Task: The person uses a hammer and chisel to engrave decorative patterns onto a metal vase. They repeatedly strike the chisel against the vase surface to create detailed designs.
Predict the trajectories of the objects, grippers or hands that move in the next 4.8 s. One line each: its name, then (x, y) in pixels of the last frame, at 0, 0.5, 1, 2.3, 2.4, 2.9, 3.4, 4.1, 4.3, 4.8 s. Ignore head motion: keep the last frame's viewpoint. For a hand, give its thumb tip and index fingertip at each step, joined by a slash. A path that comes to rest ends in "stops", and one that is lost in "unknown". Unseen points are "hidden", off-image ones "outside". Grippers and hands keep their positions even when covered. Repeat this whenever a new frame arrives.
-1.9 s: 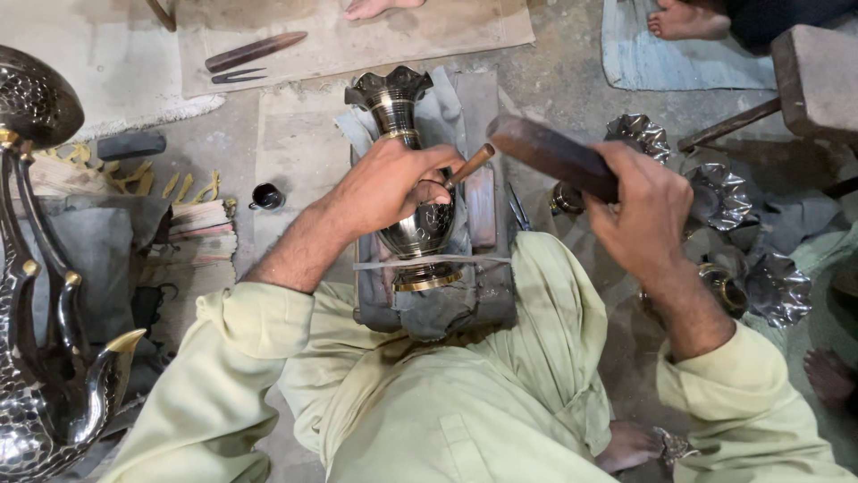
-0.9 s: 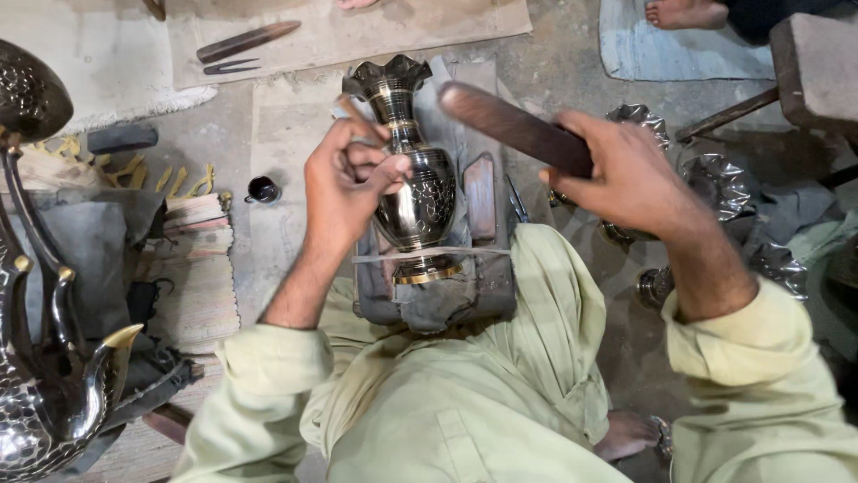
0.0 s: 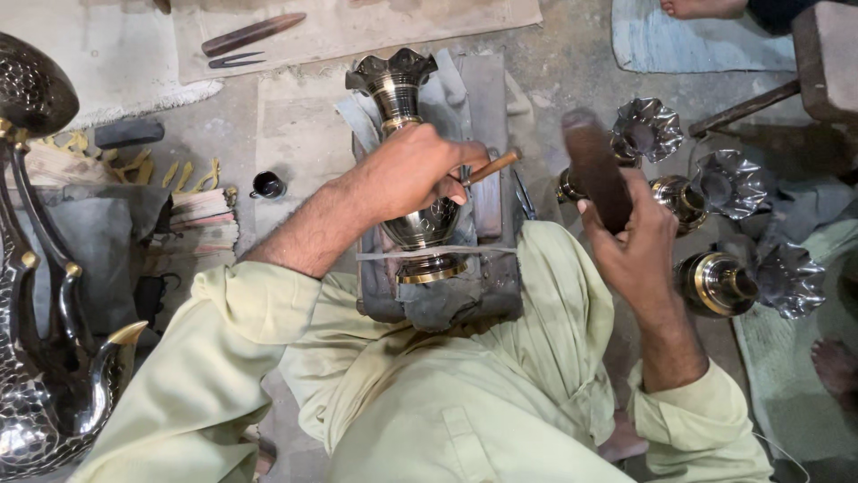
dark wooden mallet stick: (598, 174) (574, 224) (571, 220) (582, 122) (565, 135) (566, 141) (577, 193) (570, 218) (563, 205) (583, 154)
small engraving chisel: (485, 170) (489, 203) (470, 173) (395, 162) (385, 152) (456, 164) (483, 183) (483, 194) (451, 170) (438, 171)
left hand: (465, 196)/(478, 168) (463, 219)/(482, 195) (455, 204)/(458, 176) (416, 184)/(398, 175) (414, 177)/(398, 167) (445, 195)/(446, 165) (454, 205)/(476, 181) (455, 206)/(471, 186) (440, 198)/(446, 165) (422, 194)/(430, 171)
right hand: (583, 208)/(601, 174) (581, 246)/(602, 220) (560, 247)/(583, 229) (569, 136)/(542, 104) (571, 156)/(551, 117) (600, 167)/(606, 133) (594, 224)/(607, 187) (590, 249)/(595, 217) (583, 237)/(591, 206) (583, 176)/(573, 132)

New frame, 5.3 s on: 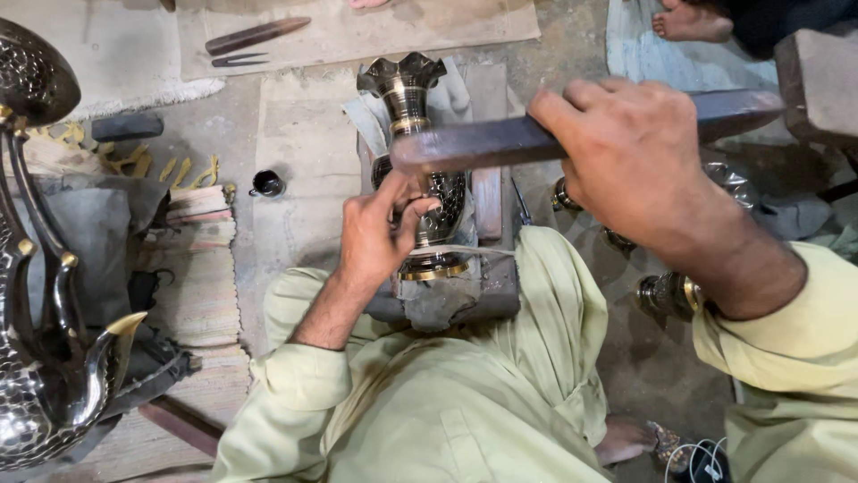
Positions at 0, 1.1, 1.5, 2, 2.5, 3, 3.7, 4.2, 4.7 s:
dark wooden mallet stick: (583, 131) (571, 158) (594, 186) (577, 231) (564, 235) (585, 161) (596, 158) (581, 197) (581, 230)
small engraving chisel: (417, 185) (473, 175) (482, 199) (492, 208) (489, 206) (444, 187) (454, 192) (483, 196) (494, 215)
left hand: (422, 203)/(417, 181) (438, 201)/(458, 179) (450, 212)/(473, 191) (452, 218)/(477, 203) (436, 209)/(482, 197) (431, 207)/(441, 182) (446, 209)/(448, 193) (454, 215)/(476, 194) (466, 225)/(486, 207)
right hand: (563, 144)/(540, 105) (604, 182)/(603, 143) (601, 210)/(619, 175) (595, 251)/(610, 225) (583, 268)/(592, 241) (590, 184)/(599, 148) (591, 173)/(581, 133) (614, 220)/(615, 183) (598, 257)/(610, 231)

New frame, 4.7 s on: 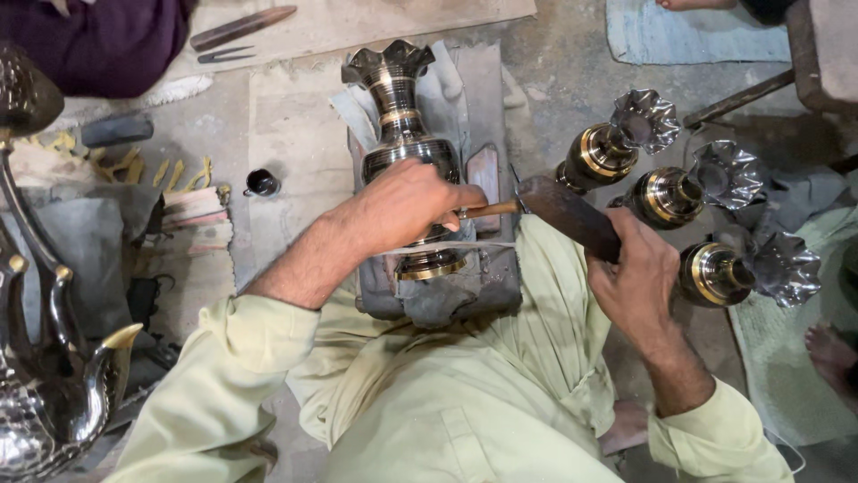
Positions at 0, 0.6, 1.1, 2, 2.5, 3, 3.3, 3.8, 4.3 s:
dark wooden mallet stick: (576, 221) (599, 181) (610, 177) (578, 217) (565, 232) (471, 278) (458, 282) (505, 204) (531, 149)
small engraving chisel: (487, 209) (452, 190) (451, 198) (493, 206) (492, 194) (391, 210) (363, 199) (389, 201) (378, 224)
left hand: (459, 221)/(478, 202) (434, 209)/(448, 183) (451, 212)/(452, 192) (462, 217)/(488, 202) (462, 209)/(486, 194) (427, 222)/(413, 209) (401, 206)/(384, 196) (408, 213)/(391, 197) (406, 215)/(387, 211)
right hand: (595, 249)/(606, 222) (602, 192)/(608, 159) (606, 188)/(603, 154) (596, 232)/(615, 210) (574, 264)/(585, 241) (473, 275)/(471, 253) (462, 278)/(457, 253) (508, 260)/(503, 228) (509, 164)/(468, 142)

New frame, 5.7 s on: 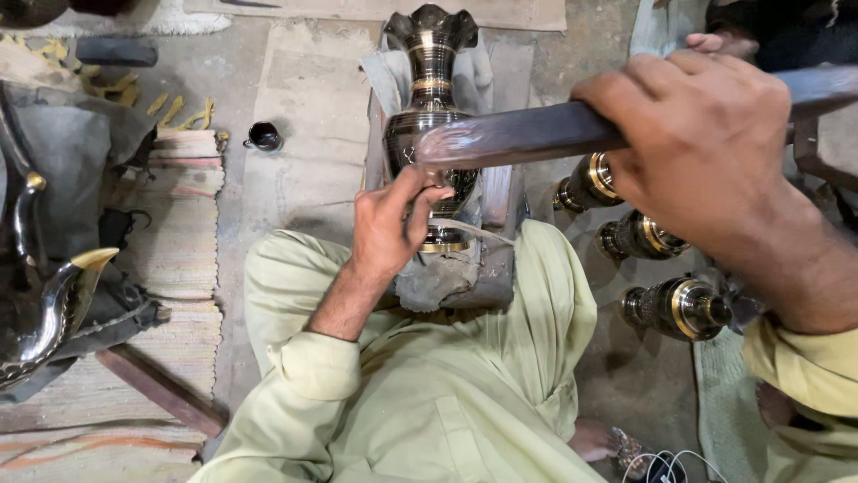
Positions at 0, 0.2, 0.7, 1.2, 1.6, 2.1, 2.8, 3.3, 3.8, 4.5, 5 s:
dark wooden mallet stick: (623, 118) (626, 73) (653, 154) (601, 133) (623, 120) (641, 131) (609, 125) (641, 182) (605, 159) (642, 145) (626, 148)
small engraving chisel: (429, 178) (425, 171) (464, 179) (419, 170) (402, 192) (423, 187) (465, 173) (496, 184) (427, 181) (402, 217) (393, 194)
left hand: (426, 190)/(431, 172) (418, 187)/(427, 162) (439, 195)/(460, 167) (427, 187)/(416, 173) (425, 190)/(411, 181) (443, 191)/(439, 176) (442, 197)/(462, 166) (451, 199)/(484, 180) (429, 194)/(429, 179) (423, 205)/(412, 186) (436, 209)/(433, 196)
right hand: (628, 144)/(602, 99) (636, 105)/(669, 61) (644, 170)/(633, 133) (624, 140)/(632, 108) (593, 147)/(569, 108) (599, 132)/(579, 108) (626, 155)/(635, 112) (645, 196)/(647, 162) (619, 167)/(623, 131) (588, 151)/(570, 139) (609, 152)/(581, 134)

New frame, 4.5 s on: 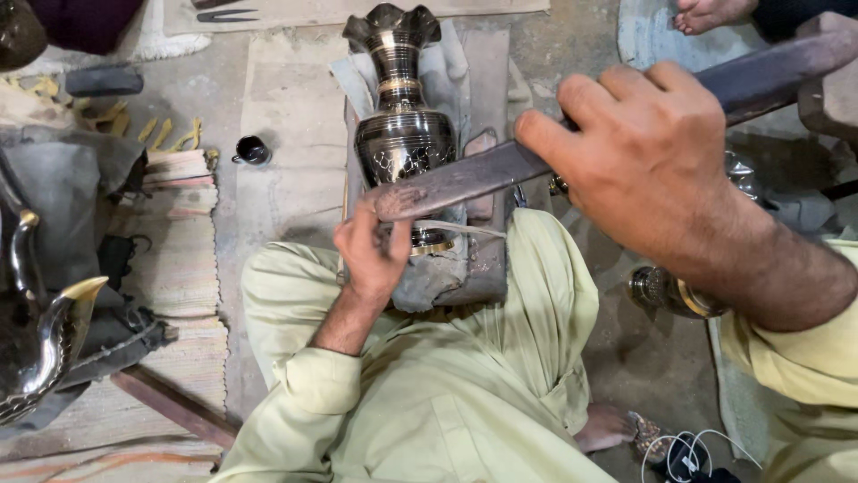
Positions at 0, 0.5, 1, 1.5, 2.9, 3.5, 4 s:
dark wooden mallet stick: (610, 129) (595, 134) (542, 179) (451, 279) (534, 71) (588, 134) (593, 158)
small engraving chisel: (383, 219) (369, 196) (352, 168) (355, 192) (406, 162) (456, 163) (473, 167)
left hand: (404, 204)/(391, 185) (418, 207)/(413, 194) (395, 180)/(373, 166) (391, 195)/(370, 184) (413, 178)/(407, 157) (436, 184)/(451, 153) (451, 190)/(463, 159)
right hand: (556, 139)/(535, 129) (578, 139)/(545, 122) (557, 200)/(552, 169) (444, 277)/(444, 249) (569, 116)/(538, 57) (613, 155)/(606, 110) (619, 188)/(619, 149)

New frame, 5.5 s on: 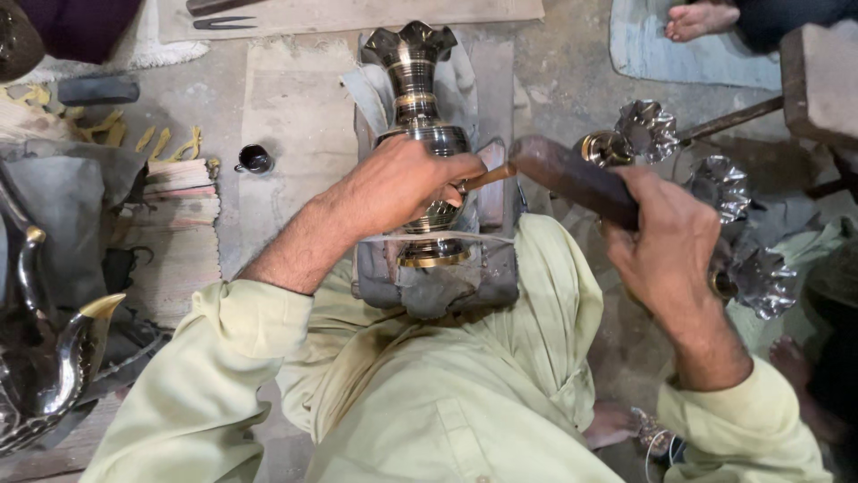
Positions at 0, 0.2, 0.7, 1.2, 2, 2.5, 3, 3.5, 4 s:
dark wooden mallet stick: (582, 184) (580, 182) (621, 150) (559, 158) (619, 122) (618, 84) (613, 162) (589, 170) (612, 163)
small engraving chisel: (485, 178) (483, 171) (464, 167) (401, 156) (433, 161) (450, 155) (479, 166) (480, 159) (482, 171)
left hand: (451, 199)/(476, 171) (454, 197)/(469, 169) (447, 188)/(457, 159) (426, 174)/(405, 170) (432, 182)/(431, 152) (443, 181)/(442, 150) (448, 191)/(468, 161) (451, 188)/(469, 159) (442, 189)/(471, 164)
right hand: (614, 218)/(618, 175) (608, 204)/(624, 167) (601, 178)/(629, 154) (573, 172)/(573, 134) (594, 146)/(581, 94) (616, 136)/(637, 94) (618, 184)/(626, 141) (613, 204)/(619, 169) (609, 185)/(625, 152)

